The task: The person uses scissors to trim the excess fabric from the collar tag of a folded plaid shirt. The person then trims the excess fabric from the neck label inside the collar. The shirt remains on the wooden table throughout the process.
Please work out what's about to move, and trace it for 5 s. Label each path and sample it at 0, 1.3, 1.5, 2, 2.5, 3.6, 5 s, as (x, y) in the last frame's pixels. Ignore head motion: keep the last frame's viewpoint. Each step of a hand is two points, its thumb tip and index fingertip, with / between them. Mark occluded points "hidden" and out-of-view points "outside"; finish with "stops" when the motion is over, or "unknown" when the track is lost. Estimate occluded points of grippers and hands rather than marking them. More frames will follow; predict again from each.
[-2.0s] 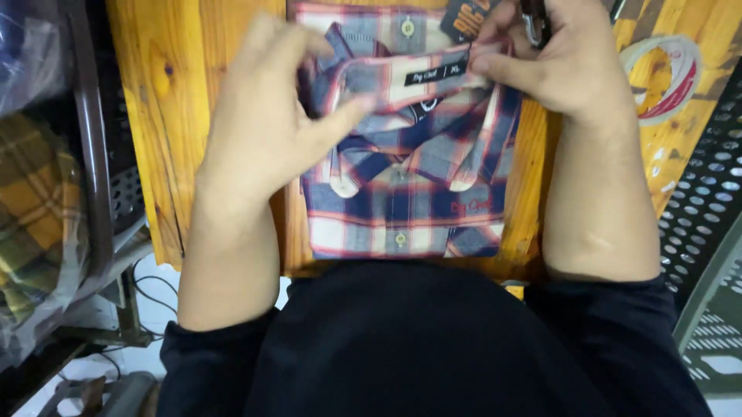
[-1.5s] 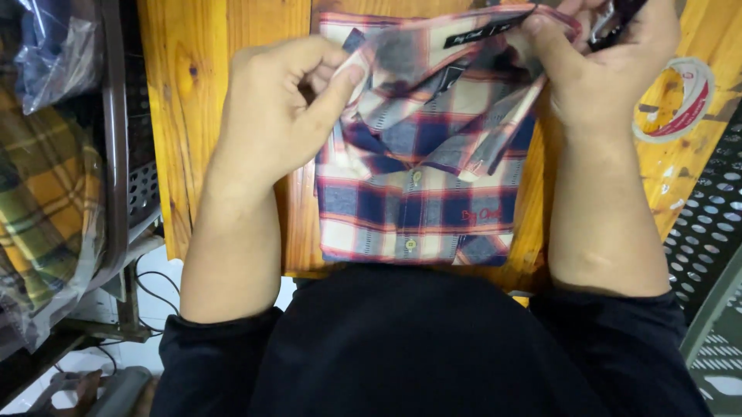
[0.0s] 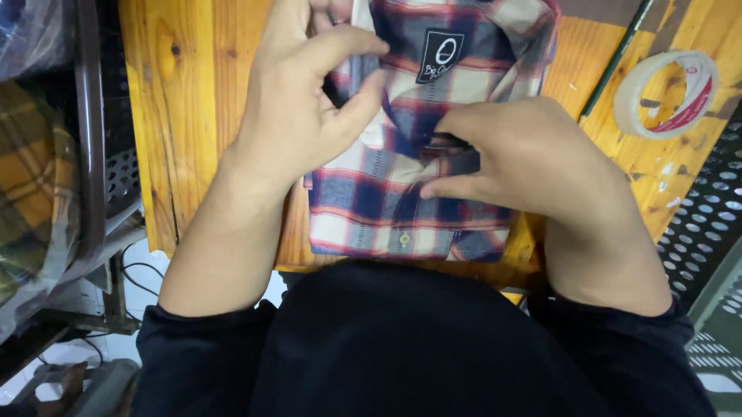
folded plaid shirt: (417, 125) (425, 140) (428, 150) (419, 149) (415, 146) (423, 137) (426, 135)
black thread snips: (450, 141) (481, 96) (477, 102) (486, 94) (526, 62) (538, 67) (479, 96)
left hand: (380, 72)/(381, 50) (379, 85)/(405, 78) (393, 80)/(400, 83) (396, 88)/(405, 85) (394, 80)/(354, 45) (410, 106)/(405, 93) (356, 54)/outside
right hand: (426, 194)/(449, 135) (435, 104)/(432, 94) (437, 111)/(450, 113) (431, 159)/(435, 106) (475, 69)/(475, 38) (466, 86)/(492, 67) (403, 117)/(447, 63)

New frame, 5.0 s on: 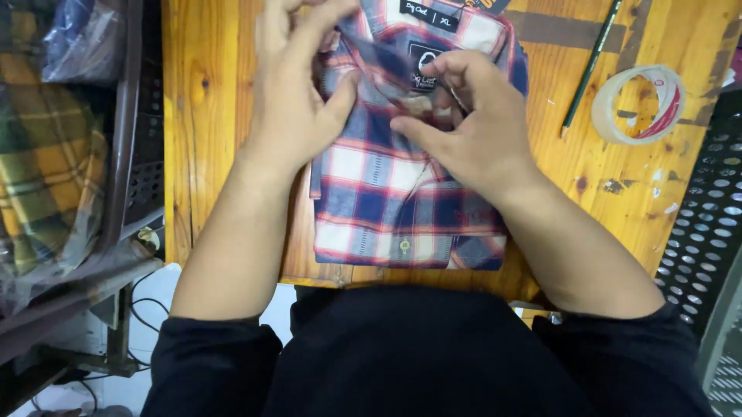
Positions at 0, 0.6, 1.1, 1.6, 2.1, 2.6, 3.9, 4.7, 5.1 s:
folded plaid shirt: (415, 137) (416, 134) (422, 145) (431, 152) (416, 153) (407, 155) (414, 123) stops
black thread snips: (459, 102) (507, 109) (542, 115) (552, 125) (513, 140) (501, 91) (495, 86) (487, 95) (490, 97)
left hand: (352, 70)/(350, 10) (339, 93)/(358, 72) (449, 162)/(450, 121) (467, 168)/(489, 142) (445, 129)/(450, 121) (436, 122)/(430, 128) (430, 106)/(444, 90) (446, 124)/(446, 107) (444, 122)/(450, 115)
right hand: (394, 125)/(429, 75) (432, 109)/(455, 70) (509, 120)/(524, 95) (527, 125)/(525, 110) (450, 181)/(489, 85) (484, 77)/(462, 60) (448, 84)/(463, 28) (442, 96)/(439, 45) (451, 96)/(453, 35)

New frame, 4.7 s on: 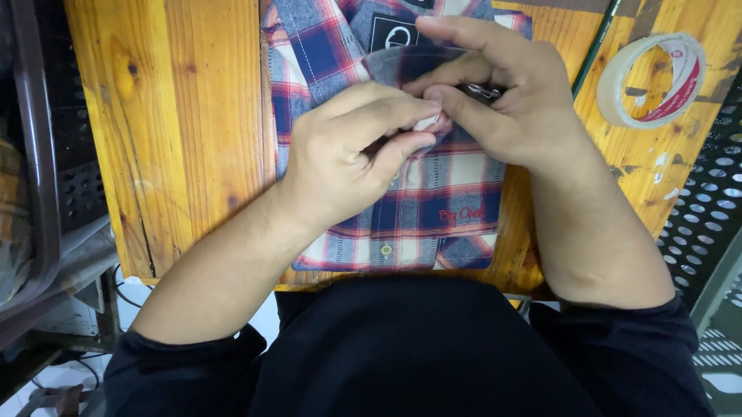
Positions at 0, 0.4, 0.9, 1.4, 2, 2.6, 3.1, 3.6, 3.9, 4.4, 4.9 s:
black thread snips: (483, 93) (487, 96) (534, 105) (487, 128) (475, 134) (471, 137) (471, 136) (472, 135) (495, 126) (500, 147) (490, 157)
left hand: (433, 132)/(432, 112) (430, 132)/(438, 120) (435, 139)/(424, 125) (433, 129)/(436, 114) (434, 135)/(442, 126) (438, 137)/(443, 127) (437, 139)/(444, 126) (439, 137)/(446, 123) (436, 130)/(440, 126) stops
right hand: (428, 92)/(423, 26) (439, 92)/(442, 14) (517, 124)/(509, 64) (459, 134)/(472, 104) (449, 143)/(461, 114) (448, 146)/(455, 121) (448, 146)/(456, 118) (455, 140)/(463, 116) (467, 135)/(481, 102) (462, 151)/(488, 120) (455, 154)/(481, 125)

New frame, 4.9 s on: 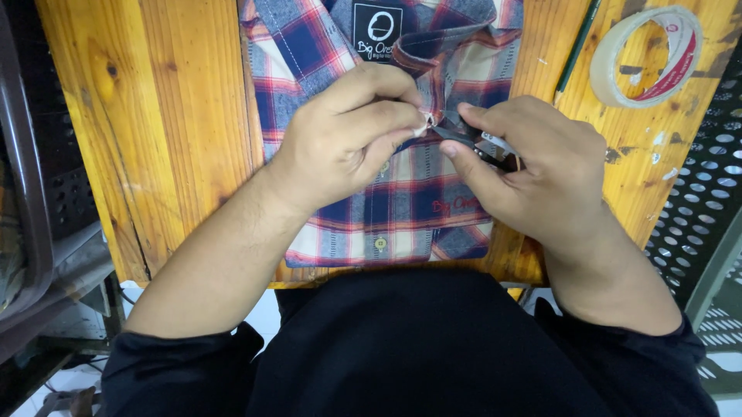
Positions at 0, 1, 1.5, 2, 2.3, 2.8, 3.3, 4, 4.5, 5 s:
right hand: (442, 143)/(467, 112) (444, 141)/(466, 114) (444, 138)/(468, 104) (445, 140)/(467, 112) (443, 141)/(463, 113) (443, 140)/(463, 114) (439, 142)/(457, 117) (443, 143)/(456, 121) (441, 144)/(455, 121) (441, 141)/(450, 118)

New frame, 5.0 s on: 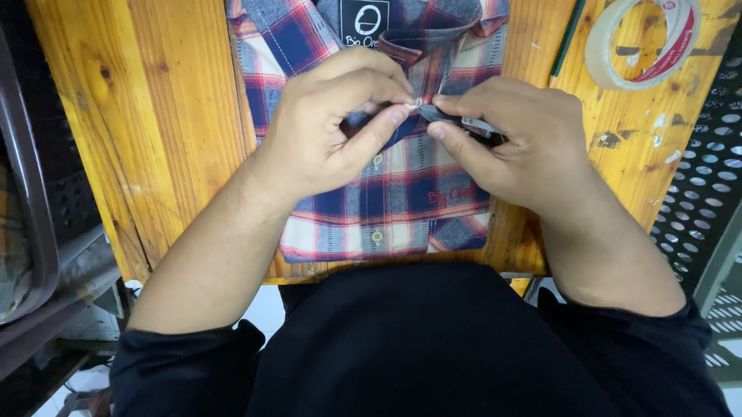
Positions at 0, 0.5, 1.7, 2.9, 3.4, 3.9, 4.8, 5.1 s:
black thread snips: (464, 123) (462, 122) (453, 125) (448, 125) stops
left hand: (406, 105)/(409, 102) (410, 101)/(414, 91) (387, 97)/(406, 89) (406, 113)/(411, 85) (410, 115)/(415, 89) (411, 116)/(410, 84) (403, 107)/(412, 91) (405, 108)/(414, 92)

